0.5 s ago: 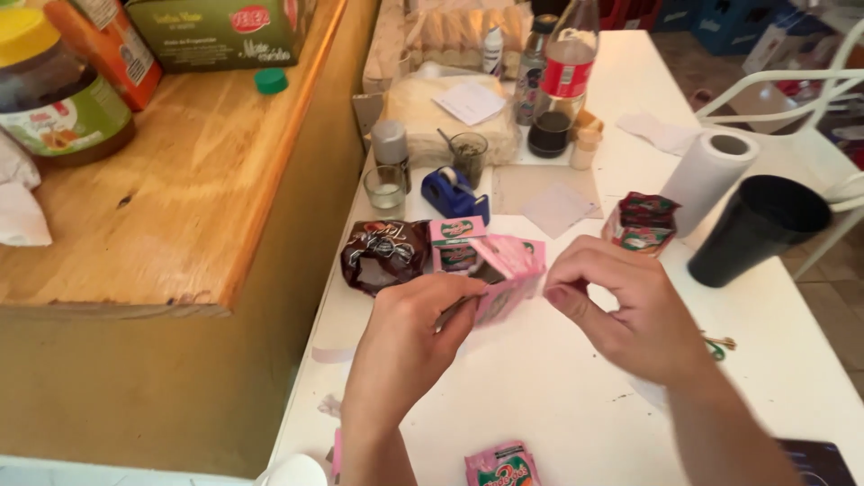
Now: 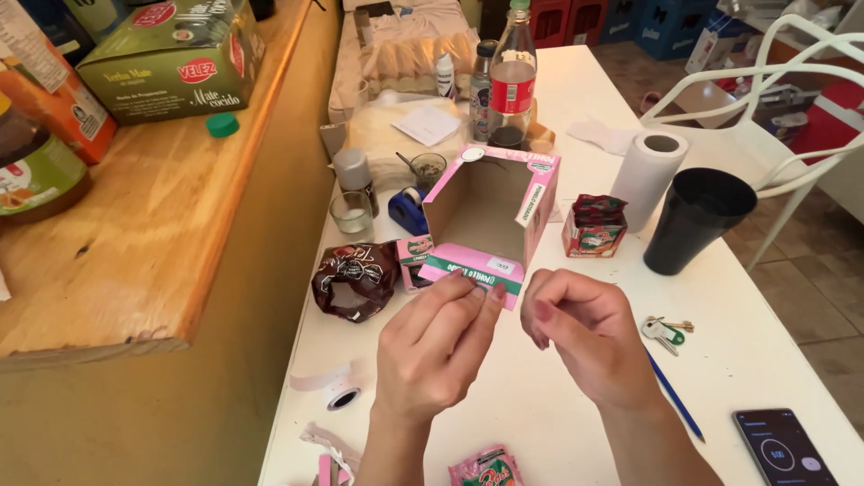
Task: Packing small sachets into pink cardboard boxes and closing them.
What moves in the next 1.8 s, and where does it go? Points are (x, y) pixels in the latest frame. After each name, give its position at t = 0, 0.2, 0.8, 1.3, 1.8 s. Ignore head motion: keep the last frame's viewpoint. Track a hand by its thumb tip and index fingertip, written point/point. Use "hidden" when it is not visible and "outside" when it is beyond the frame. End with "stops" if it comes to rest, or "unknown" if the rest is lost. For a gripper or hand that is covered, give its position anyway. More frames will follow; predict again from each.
pink cardboard box: (489, 220) (497, 217) (508, 211) (520, 230) (516, 237)
left hand: (494, 299)/(496, 292) (495, 307)/(501, 297) (502, 306)/(501, 313) (516, 307)/(510, 313) (529, 310)/(534, 311)
right hand: (538, 300)/(544, 331) (531, 288)/(540, 316) (514, 289)/(547, 313) (539, 302)/(517, 291) (508, 297)/(509, 301)

